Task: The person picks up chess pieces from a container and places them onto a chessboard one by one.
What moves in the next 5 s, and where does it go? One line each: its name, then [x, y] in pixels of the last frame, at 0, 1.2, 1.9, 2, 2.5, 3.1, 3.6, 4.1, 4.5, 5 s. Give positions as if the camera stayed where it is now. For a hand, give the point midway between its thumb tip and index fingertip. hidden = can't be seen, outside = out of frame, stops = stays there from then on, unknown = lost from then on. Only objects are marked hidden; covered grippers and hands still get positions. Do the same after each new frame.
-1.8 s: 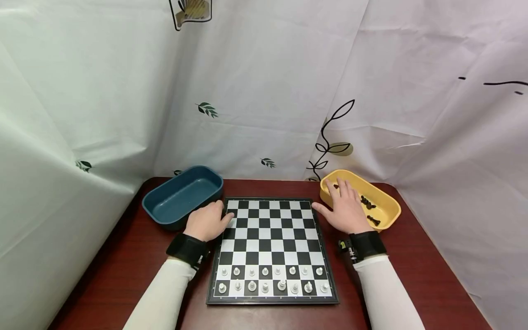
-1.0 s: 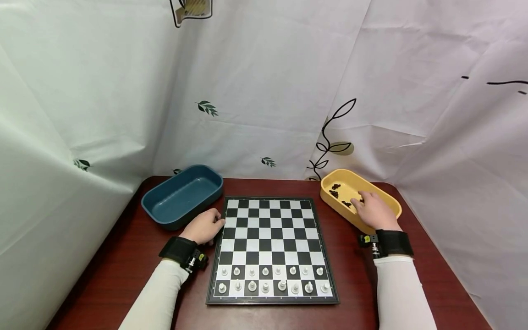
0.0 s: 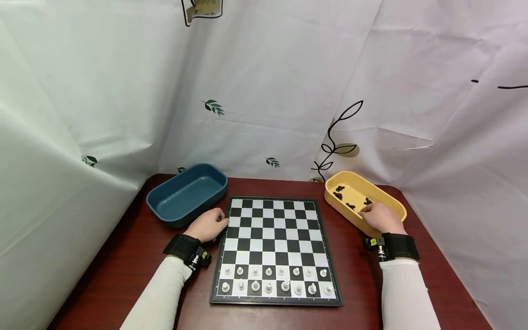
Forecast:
yellow plastic tray: [365, 202] [357, 213] stops
black chess piece: hidden hidden hidden hidden hidden [340, 217] [345, 212] [349, 201] [345, 199] hidden
right hand: [365, 216] [346, 223] [353, 209] [353, 207] [342, 218] [341, 226] [344, 216] [343, 203] [345, 204] [340, 200]

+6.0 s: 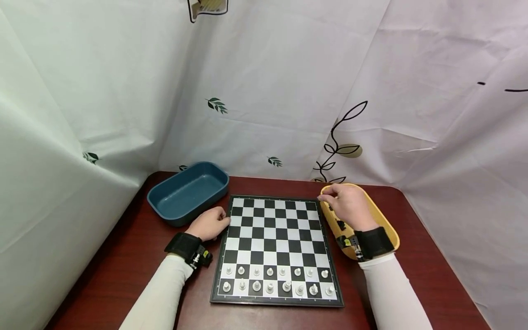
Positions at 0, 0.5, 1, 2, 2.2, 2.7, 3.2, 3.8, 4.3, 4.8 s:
right hand: [323, 197] [278, 196] [262, 198] [259, 201] [258, 200] [270, 192] [317, 192] [343, 204] [342, 212] [339, 220]

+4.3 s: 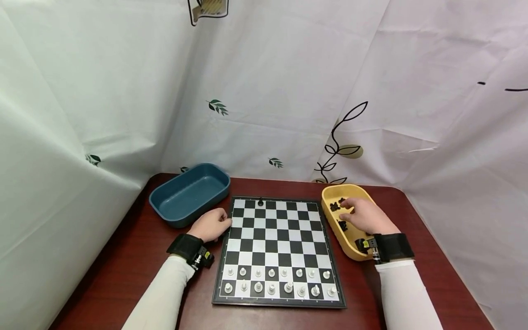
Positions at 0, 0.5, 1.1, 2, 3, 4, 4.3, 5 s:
black chess piece: hidden hidden [340, 219] [343, 215] [345, 204] hidden hidden [250, 200]
right hand: [343, 213] [340, 221] [343, 226] [343, 221] [340, 210] [281, 198] [265, 197] [249, 198]

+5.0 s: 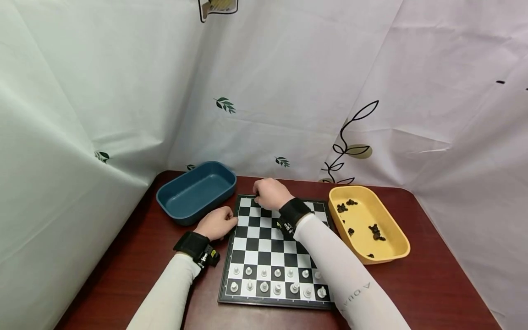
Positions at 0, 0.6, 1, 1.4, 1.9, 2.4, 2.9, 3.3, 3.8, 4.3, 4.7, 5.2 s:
right hand: [255, 197] [255, 201] [254, 202] [254, 202] [256, 202] [256, 202] [253, 199] [276, 189] [342, 194] [354, 210] [349, 224] [357, 237]

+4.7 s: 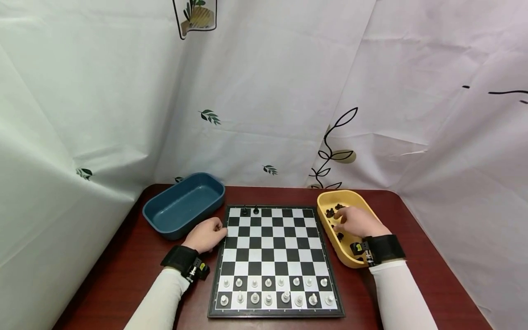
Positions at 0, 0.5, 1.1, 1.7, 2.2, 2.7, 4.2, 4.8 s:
black chess piece: [340, 237] hidden hidden [339, 223] [338, 216] [333, 204] hidden [297, 210]
right hand: [338, 228] [345, 240] [343, 235] [342, 228] [341, 219] [338, 205] [301, 211] [299, 209]

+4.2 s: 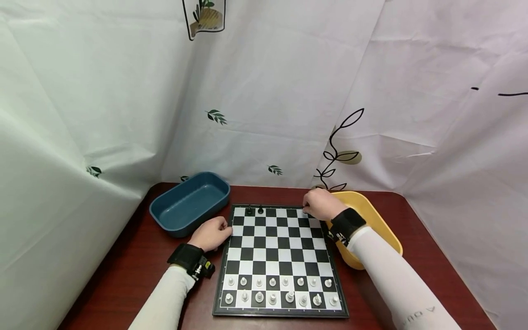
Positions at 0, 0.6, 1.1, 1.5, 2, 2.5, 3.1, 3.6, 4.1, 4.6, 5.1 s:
right hand: [306, 211] [304, 209] [303, 208] [303, 209] [304, 211] [307, 200] [342, 207] [338, 223] [339, 227] [339, 229] [342, 231]

